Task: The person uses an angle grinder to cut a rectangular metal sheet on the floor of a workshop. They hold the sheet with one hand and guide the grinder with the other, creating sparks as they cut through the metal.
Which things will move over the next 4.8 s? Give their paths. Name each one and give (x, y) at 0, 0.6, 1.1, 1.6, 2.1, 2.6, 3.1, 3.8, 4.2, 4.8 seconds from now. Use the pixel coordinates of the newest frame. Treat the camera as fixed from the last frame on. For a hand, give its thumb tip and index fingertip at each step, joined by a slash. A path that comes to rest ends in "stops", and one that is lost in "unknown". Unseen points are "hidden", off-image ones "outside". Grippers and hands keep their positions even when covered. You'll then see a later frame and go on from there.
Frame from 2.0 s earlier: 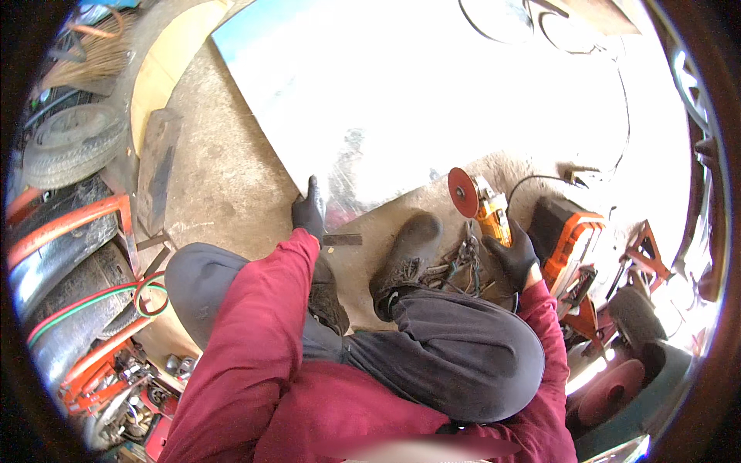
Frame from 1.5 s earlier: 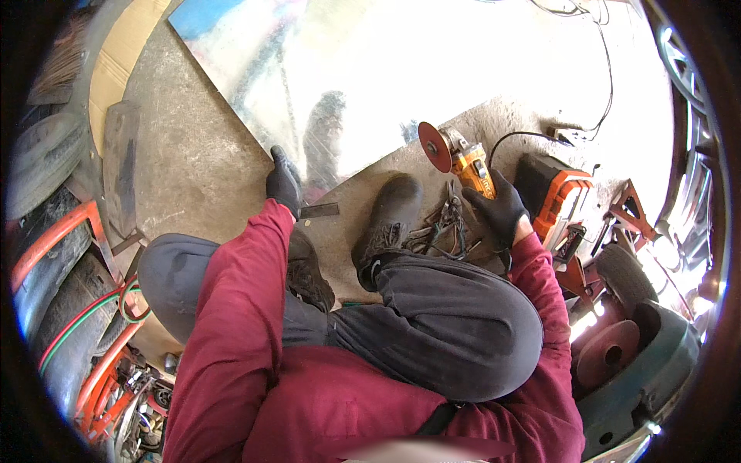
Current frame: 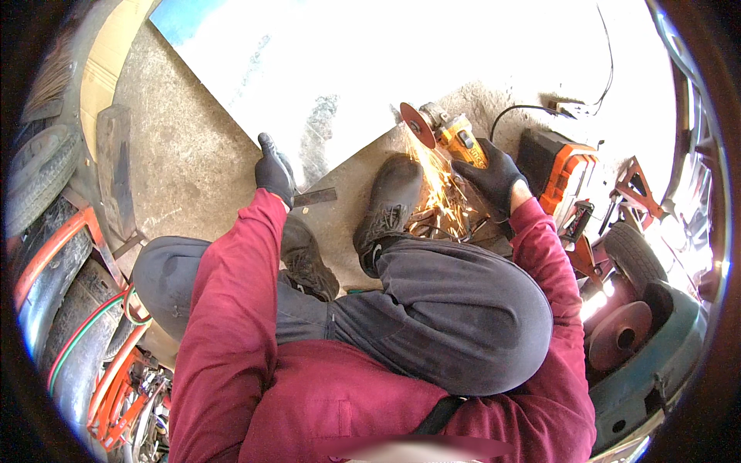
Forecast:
yellow angle grinder: (452, 134) (442, 117) (440, 107) (429, 91) (421, 79) (413, 67) (413, 51) (383, 22) (441, 17) (483, 72)
shiny rectangular metal sheet: (343, 44) (334, 43) (332, 43) (331, 36) (328, 30) (325, 25) (344, 21) (332, 11) (323, 2) (323, 7)
left hand: (260, 134)/(275, 164) (259, 134)/(276, 163) (263, 132)/(282, 163) (263, 134)/(283, 155) (263, 133)/(282, 160) (266, 137)/(280, 165) (281, 135)/(303, 154) (293, 143)/(285, 144) (198, 84)/(192, 92) (177, 45)/(187, 60)
right hand: (456, 165)/(468, 146) (445, 148)/(461, 132) (443, 138)/(457, 122) (434, 124)/(452, 109) (427, 111)/(446, 100) (418, 99)/(437, 85) (415, 83)/(440, 74) (382, 52)/(410, 47) (442, 51)/(453, 53) (485, 108)/(488, 103)

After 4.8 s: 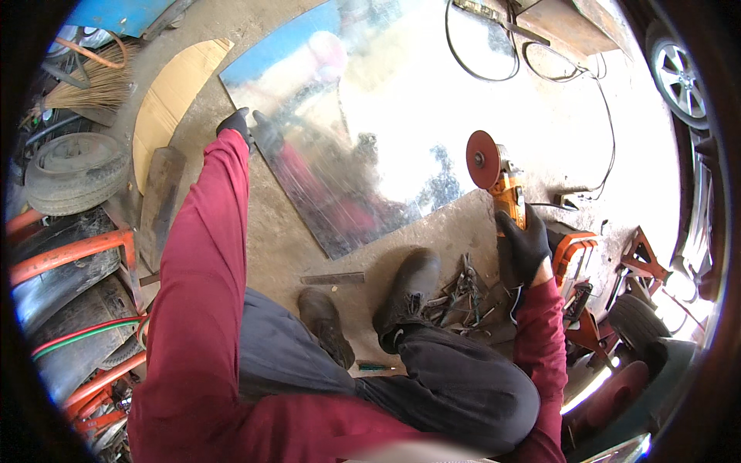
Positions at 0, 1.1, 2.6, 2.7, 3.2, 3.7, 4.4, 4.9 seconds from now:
yellow angle grinder: (502, 183) (466, 185) (432, 163) (434, 161) (420, 152) (414, 146) (412, 126) (410, 117)
shiny rectangular metal sheet: (377, 110) (380, 131) (369, 132) (375, 131) (370, 121) (371, 125) (379, 117) (383, 116)
left hand: (243, 106)/(249, 123) (230, 152)/(255, 164) (236, 173)/(224, 162) (247, 172)/(234, 160) (229, 168)/(228, 164) (252, 168)/(232, 168) (264, 174)/(249, 162) (244, 158)/(263, 160)
right hand: (501, 215)/(505, 209) (471, 214)/(481, 197) (439, 194)/(453, 172) (442, 193)/(456, 170) (427, 186)/(440, 164) (420, 177)/(435, 159) (416, 158)/(435, 143) (414, 149)/(434, 134)

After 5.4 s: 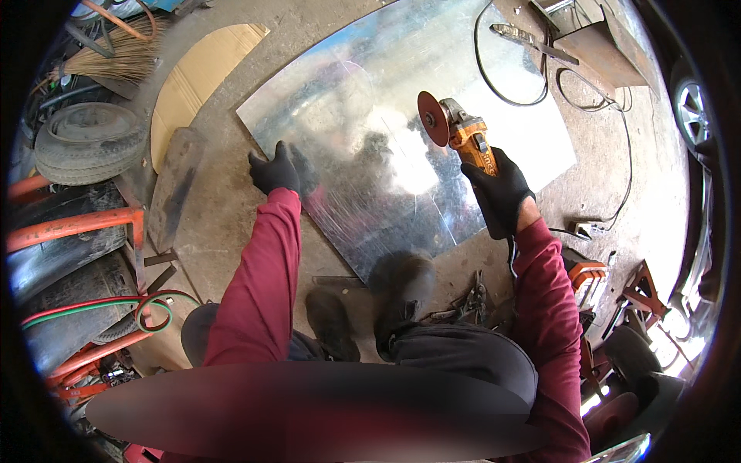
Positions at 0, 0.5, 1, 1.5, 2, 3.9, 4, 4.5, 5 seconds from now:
yellow angle grinder: (465, 133) (427, 126) (423, 123) (420, 121) (416, 111) (385, 64) (379, 58) (373, 45) (366, 35)
left hand: (279, 142)/(249, 154) (300, 175)/(277, 130) (305, 178)/(281, 131) (303, 178)/(280, 132) (304, 179)/(282, 132) (308, 172)/(291, 137) (298, 161)/(291, 134) stops
right hand: (464, 168)/(477, 156) (433, 157)/(448, 142) (428, 151)/(446, 139) (424, 150)/(444, 136) (417, 141)/(439, 128) (390, 88)/(411, 88) (383, 80)/(404, 83) (373, 69)/(399, 67) (366, 55)/(395, 57)

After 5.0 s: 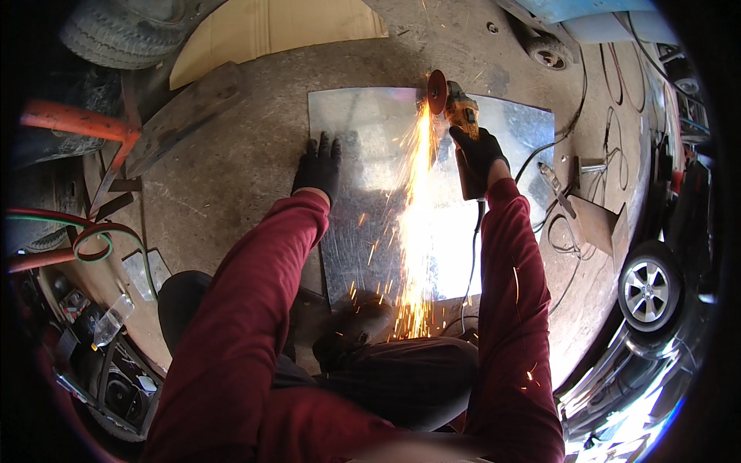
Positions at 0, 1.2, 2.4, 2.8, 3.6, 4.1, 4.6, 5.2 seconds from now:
yellow angle grinder: (461, 110) (479, 286) (445, 308) (444, 302) (444, 299) stops
shiny rectangular metal sheet: (428, 188) (426, 212) (437, 206) (433, 205) (433, 202) (433, 197) stops
left hand: (327, 164)/(335, 141) (327, 183)/(302, 145) (329, 202)/(335, 208) (328, 198)/(334, 210) (328, 198)/(334, 212) (328, 194)/(326, 212) stops
right hand: (452, 130)/(464, 140) (461, 308)/(470, 301) (435, 329)/(447, 319) (433, 324)/(448, 312) (433, 324)/(447, 310) (436, 321)/(450, 308) stops

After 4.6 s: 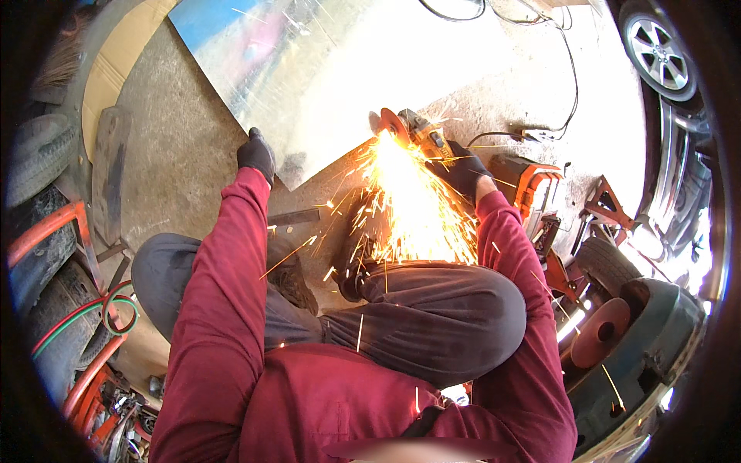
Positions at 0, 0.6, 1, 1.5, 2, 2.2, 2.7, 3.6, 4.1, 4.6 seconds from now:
yellow angle grinder: (425, 135) (428, 132) (426, 129) (423, 125) (420, 120) (419, 118) (416, 114) (412, 106) (410, 101) (437, 94)
shiny rectangular metal sheet: (344, 57) (350, 59) (348, 56) (347, 57) (347, 56) (347, 58) (345, 57) (344, 56) (346, 54) (351, 71)
left hand: (265, 130)/(274, 148) (260, 128)/(272, 143) (257, 126)/(272, 141) (256, 127)/(267, 144) (256, 127)/(269, 143) (258, 128)/(272, 145) (256, 129)/(268, 144) (257, 132)/(268, 148) (260, 132)/(271, 150) (304, 175)/(317, 187)
right hand: (428, 167)/(438, 147) (432, 162)/(443, 142) (427, 160)/(441, 139) (426, 157)/(439, 138) (423, 151)/(436, 134) (422, 148)/(431, 135) (417, 143)/(429, 129) (416, 136)/(427, 121) (413, 131)/(423, 114) (440, 129)/(449, 112)

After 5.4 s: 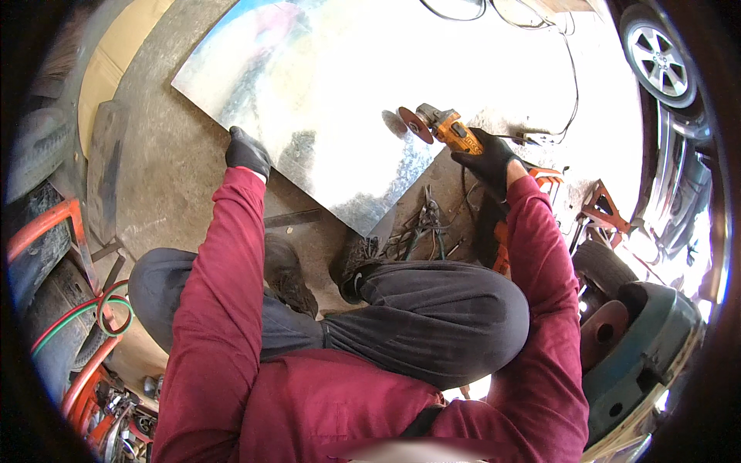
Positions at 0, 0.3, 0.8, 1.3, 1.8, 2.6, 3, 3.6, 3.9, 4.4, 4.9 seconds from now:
yellow angle grinder: (446, 128) (444, 123) (443, 126) (440, 119) (437, 115) (433, 114) (430, 108) (424, 98) (427, 101) (422, 92) (413, 84)
left hand: (228, 130)/(245, 125) (231, 129)/(247, 127) (230, 130)/(254, 132) (231, 128)/(257, 134) (231, 129)/(258, 133) (230, 130)/(256, 136) (229, 130)/(253, 141) stops
right hand: (455, 156)/(463, 137) (454, 152)/(462, 132) (454, 154)/(462, 136) (452, 148)/(457, 131) (447, 145)/(451, 126) (442, 141)/(446, 122) (441, 137)/(445, 119) (435, 129)/(442, 108) (435, 130)/(439, 110) (433, 121)/(437, 101) (428, 115)/(430, 97)

